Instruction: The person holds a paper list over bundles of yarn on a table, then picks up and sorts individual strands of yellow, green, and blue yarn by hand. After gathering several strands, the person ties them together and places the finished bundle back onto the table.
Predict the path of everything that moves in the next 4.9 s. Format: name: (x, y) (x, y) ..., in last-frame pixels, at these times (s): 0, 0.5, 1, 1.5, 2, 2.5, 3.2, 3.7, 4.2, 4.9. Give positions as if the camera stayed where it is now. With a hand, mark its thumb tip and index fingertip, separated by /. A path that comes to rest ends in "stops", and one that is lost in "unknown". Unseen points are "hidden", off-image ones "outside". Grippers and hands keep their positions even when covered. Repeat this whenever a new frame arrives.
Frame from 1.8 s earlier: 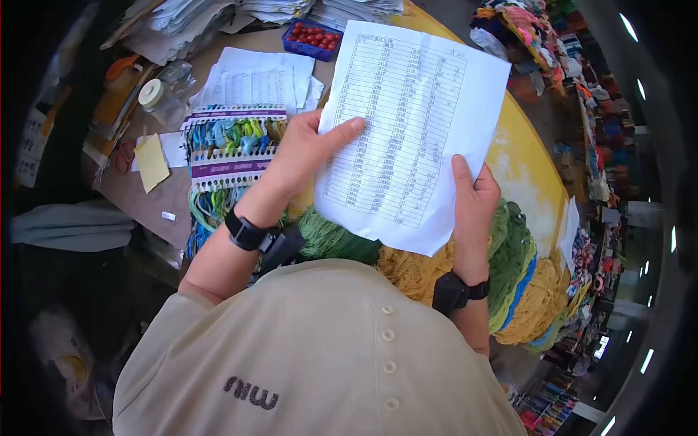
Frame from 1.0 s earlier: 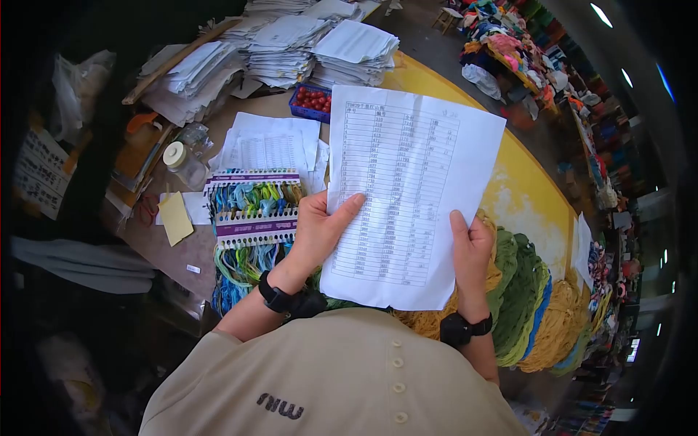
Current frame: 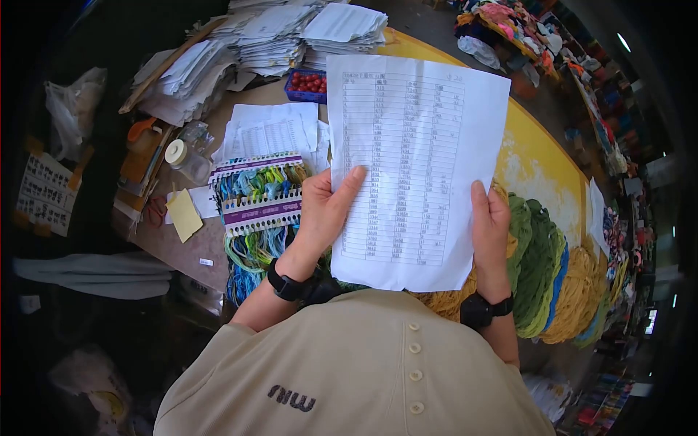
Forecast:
white printed paper list: (412, 174) (408, 170) (409, 164) (401, 154) (410, 159) (439, 182) (532, 252) (535, 255) (538, 260) (546, 253)
left hand: (361, 172)/(370, 176) (357, 169)/(368, 173) (349, 157)/(368, 168) (323, 146)/(354, 170) (359, 158)/(366, 163) (402, 173)/(405, 178) (459, 266)/(449, 248) (484, 240)/(482, 237) (503, 238)/(502, 232) (519, 233)/(520, 232)
right hand: (478, 185)/(461, 185) (473, 189)/(458, 189) (466, 186)/(456, 185) (464, 178)/(454, 177) (461, 181)/(453, 179) (471, 202)/(463, 203) (542, 267)/(536, 267) (548, 268)/(543, 268) (550, 276)/(544, 276) (556, 269)/(549, 268)

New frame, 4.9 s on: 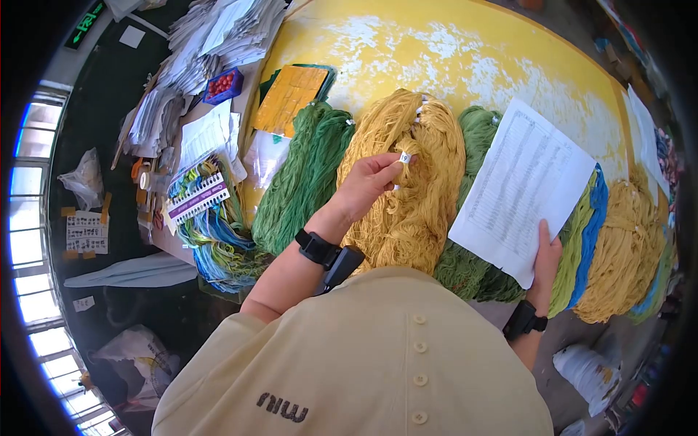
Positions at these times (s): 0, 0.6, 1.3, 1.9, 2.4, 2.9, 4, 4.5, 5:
white printed paper list: (522, 191) (497, 120) (483, 116) (490, 120) (500, 122) (502, 123) (640, 200) (574, 213) (548, 219)
left hand: (400, 164)/(411, 161) (395, 143)/(409, 139) (411, 168)/(424, 168) (420, 174)/(434, 171) (420, 168)/(431, 169) (423, 167)/(432, 165) (347, 143)/(357, 143) (379, 146)/(387, 149) (372, 209)/(355, 171)
right hand: (544, 220)/(536, 218) (554, 162)/(544, 151) (554, 162)/(537, 161) (562, 168)/(543, 158) (559, 167)/(544, 159) (562, 170)/(547, 159) (637, 243)/(631, 240) (582, 244)/(582, 245) (545, 222)/(567, 212)

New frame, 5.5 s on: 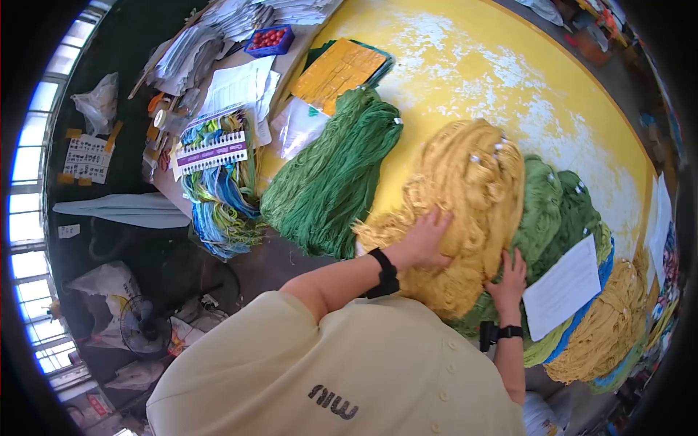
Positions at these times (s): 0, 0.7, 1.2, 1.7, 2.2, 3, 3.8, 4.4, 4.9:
large emerald green yarn bundle: (330, 177) (360, 187) (353, 187) (348, 183) (352, 189) stops
green yarn skein: hidden hidden hidden hidden hidden (272, 232) (329, 206) (320, 200) (321, 185)
light green yarn bundle: (529, 229) (535, 203) stops
left hand: (446, 259)/(444, 209) (359, 223)/(359, 187) (303, 220)/(297, 199) (305, 238)/(303, 224) (312, 224)/(311, 213) (219, 235)/(229, 232) (341, 179)/(341, 192) (325, 172)/(336, 179) (340, 159)/(342, 168)
right hand: (488, 283)/(505, 252) (420, 257)/(423, 236) (368, 130)/(372, 132) (374, 106)/(376, 109) (431, 129)/(436, 128) (366, 101)/(381, 103) (359, 193)/(357, 191) (365, 121)/(361, 111) (357, 143)/(350, 122)

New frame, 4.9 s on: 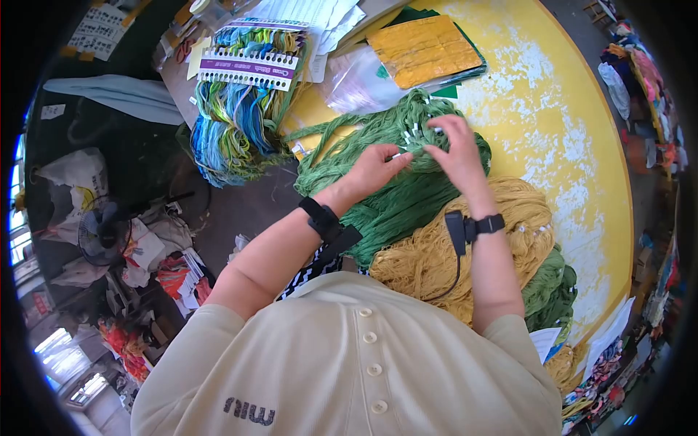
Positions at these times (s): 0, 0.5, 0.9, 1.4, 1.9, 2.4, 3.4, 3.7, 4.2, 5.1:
green yarn skein: (376, 174) (273, 147) (177, 211) (239, 245) (343, 365) (486, 331) (452, 327) (436, 284) (461, 324) (401, 300)
yellow yarn skein: hidden hidden hidden hidden (529, 258) (523, 327) (507, 275) (500, 280) (510, 308) (446, 268)
left hand: (412, 159)/(406, 167) (166, 143)/(190, 130) (98, 272)/(102, 255) (227, 240)/(235, 239) (321, 347)/(340, 350) (511, 340)/(512, 324) (484, 314)/(480, 312) (488, 286)/(480, 279) (504, 328)/(505, 314) (417, 268)/(399, 267)
right hand: (432, 147)/(438, 123) (459, 134)/(463, 122) (461, 146)/(476, 134) (433, 324)/(444, 314) (522, 259)/(525, 255) (518, 337)/(522, 326) (515, 286)/(517, 280) (508, 288)/(504, 283) (532, 304)/(523, 299) (510, 307)/(513, 296)

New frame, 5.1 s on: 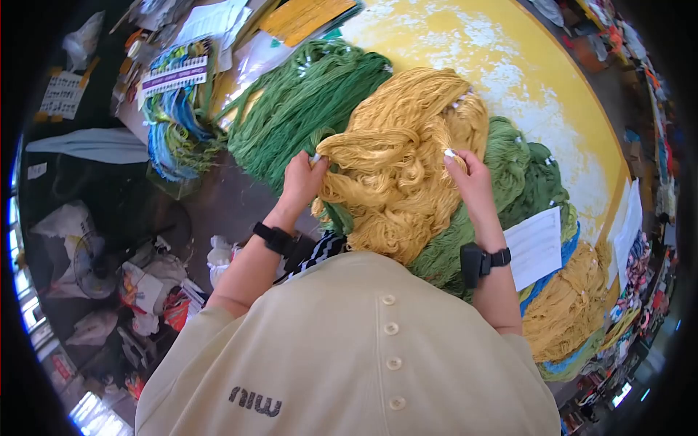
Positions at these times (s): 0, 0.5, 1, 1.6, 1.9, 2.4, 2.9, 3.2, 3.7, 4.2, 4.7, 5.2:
white printed paper list: (531, 247) (531, 247) (531, 247) (531, 247) (517, 246) (530, 257) (521, 217) (537, 200) (561, 197) (564, 201) stops
green yarn skein: (327, 202) (309, 180) hidden hidden hidden (349, 234) (301, 207) (307, 199) (311, 202) (331, 203) (315, 203) (320, 204)
yellow yarn skein: (360, 153) (346, 192) (235, 249) (310, 239) (450, 236) (418, 253) (377, 212) (375, 203) (386, 197) (404, 199) (388, 201) (394, 202)
left hand: (326, 160)/(312, 167) (351, 193)/(354, 185) (121, 297)/(126, 261) (293, 193)/(306, 156) (447, 193)/(450, 209) (446, 217)/(443, 230) (401, 193)/(403, 206) (383, 177)/(388, 188) (411, 176)/(413, 188) (412, 180)/(414, 191) (416, 182)/(418, 193) (419, 183)/(421, 196)
right hand: (446, 159)/(449, 153) (363, 204)/(360, 176) (393, 148)/(404, 127) (530, 271)/(537, 272) (522, 287)/(516, 286) (524, 294)/(523, 287) (533, 291)/(534, 277) (556, 281)/(555, 266) (578, 287)/(578, 270) stops

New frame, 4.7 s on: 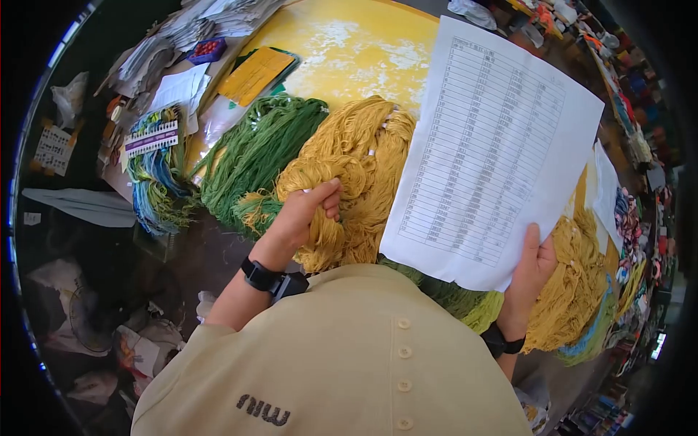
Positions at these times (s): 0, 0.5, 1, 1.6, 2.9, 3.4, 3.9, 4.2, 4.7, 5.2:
white printed paper list: (491, 158) (490, 160) (483, 162) (483, 165) (483, 171) (471, 200) (520, 217) (527, 236) (519, 238) (519, 238)
green yarn skein: (257, 211) (261, 210) (270, 208) (269, 210) (254, 217) (243, 219) (306, 243) (336, 257) (390, 282) hidden
yellow yarn skein: (316, 202) (320, 201) (327, 199) (330, 202) (318, 207) (305, 212) (287, 230) (259, 244) (397, 227) (367, 248)
left hand: (335, 181)/(341, 191) (336, 181)/(343, 192) (338, 180)/(344, 191) (338, 183)/(345, 192) (331, 189)/(335, 199) (317, 198)/(320, 210) (274, 198)/(279, 225) (146, 193)/(172, 223) (396, 182)/(400, 179) (384, 243)/(386, 243)
right hand: (533, 227)/(526, 213) (532, 228)/(525, 214) (531, 227)/(523, 216) (534, 230)/(524, 218) (536, 245)/(523, 231) (512, 281)/(503, 266) (540, 271)/(531, 263) (545, 273)/(535, 271) (504, 193)/(503, 190) (442, 208)/(444, 202)

